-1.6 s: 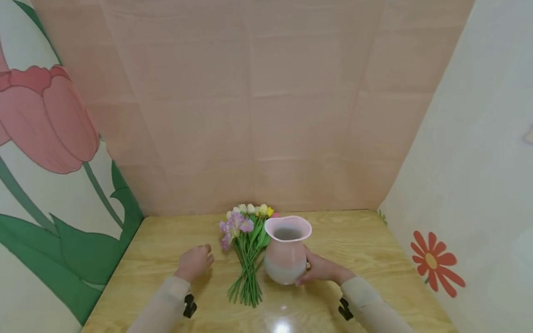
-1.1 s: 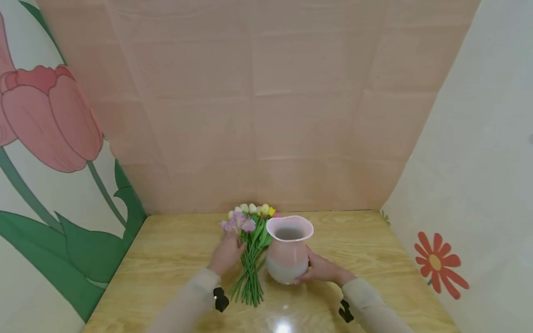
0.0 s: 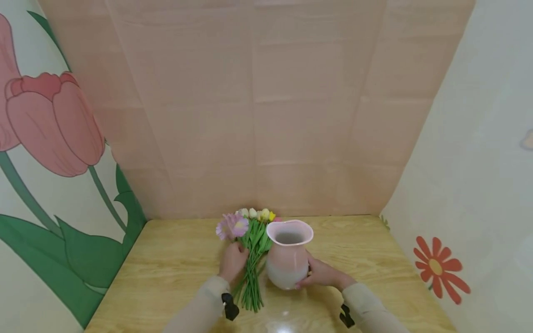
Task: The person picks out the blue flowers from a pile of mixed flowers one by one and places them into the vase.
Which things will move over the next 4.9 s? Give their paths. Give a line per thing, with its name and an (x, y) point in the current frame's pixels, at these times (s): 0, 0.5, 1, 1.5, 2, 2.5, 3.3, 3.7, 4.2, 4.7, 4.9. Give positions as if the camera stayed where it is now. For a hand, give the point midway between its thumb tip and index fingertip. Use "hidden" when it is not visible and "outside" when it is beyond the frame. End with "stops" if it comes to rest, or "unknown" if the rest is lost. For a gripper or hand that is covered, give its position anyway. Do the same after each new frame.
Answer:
purple flower: (233, 228) (203, 193) (192, 201) (192, 222) (197, 227) (202, 234) stops
white tulip: hidden hidden hidden hidden hidden hidden (239, 239) (242, 232) (231, 201) (197, 206) (194, 215)
left hand: (259, 251) (231, 219) (209, 230) (203, 248) unknown

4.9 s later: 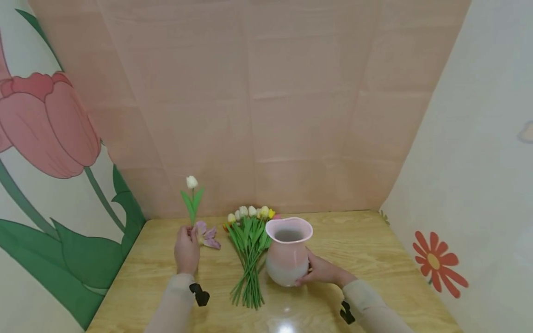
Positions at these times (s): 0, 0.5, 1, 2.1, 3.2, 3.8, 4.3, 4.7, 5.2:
white tulip: (192, 215) (201, 244) hidden (203, 247) stops
white tulip: hidden hidden hidden (244, 234) (238, 234) (220, 212) (211, 216) (210, 232) (212, 244)
left hand: (208, 229) (209, 253) unknown

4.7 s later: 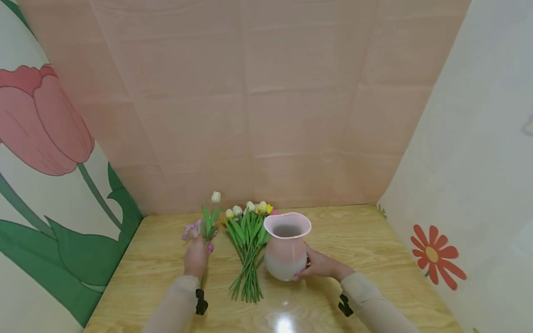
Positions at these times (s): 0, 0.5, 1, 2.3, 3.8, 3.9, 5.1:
white tulip: (208, 228) (210, 240) stops
pale yellow tulip: hidden hidden hidden (249, 233) (194, 211) (192, 216) (189, 241)
left hand: (220, 239) (223, 250) (221, 252) (263, 252) (207, 222) (202, 227) (195, 253)

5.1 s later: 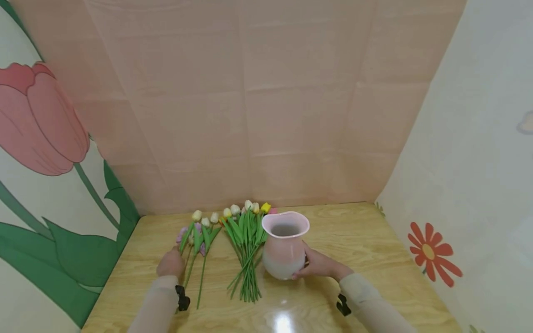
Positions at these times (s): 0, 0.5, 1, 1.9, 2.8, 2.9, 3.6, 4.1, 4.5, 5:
white tulip: hidden hidden hidden (250, 234) (260, 222) (260, 216) (208, 206) (204, 225) (201, 237) (202, 225)
left hand: (192, 253) (216, 235) (258, 247) (259, 258) (259, 240) (257, 236) (224, 231) unknown

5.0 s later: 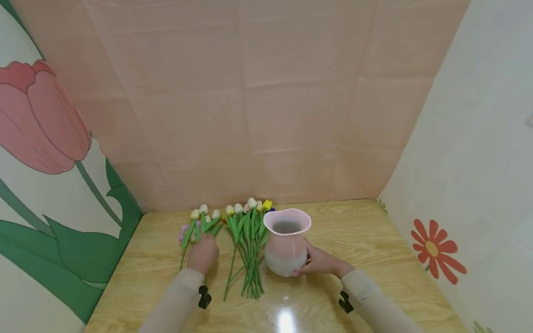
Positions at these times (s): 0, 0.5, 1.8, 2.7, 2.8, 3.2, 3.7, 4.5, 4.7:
pink tulip: hidden hidden (258, 235) (231, 204) (228, 205) (212, 216) (203, 231) (199, 235) (200, 235)
left hand: (226, 242) (258, 244) (268, 248) (238, 221) (234, 222) (221, 227) (215, 238) (209, 250) (212, 249)

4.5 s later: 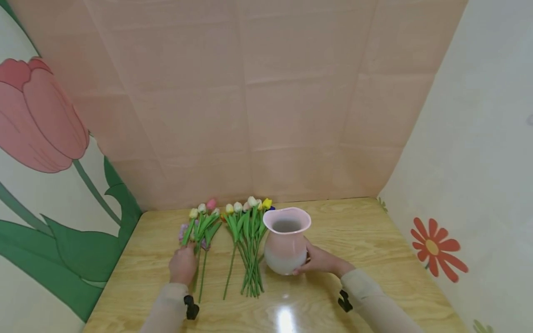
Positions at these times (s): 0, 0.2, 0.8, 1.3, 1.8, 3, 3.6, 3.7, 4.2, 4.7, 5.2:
white tulip: (236, 237) (236, 237) (236, 237) (236, 237) (235, 237) (221, 217) (193, 212) (189, 217) (188, 236) (191, 239) (195, 224)
left hand: (209, 249) (211, 248) (233, 246) (245, 250) (249, 252) (230, 229) (201, 226) (198, 229) (196, 245) (202, 251) (223, 234)

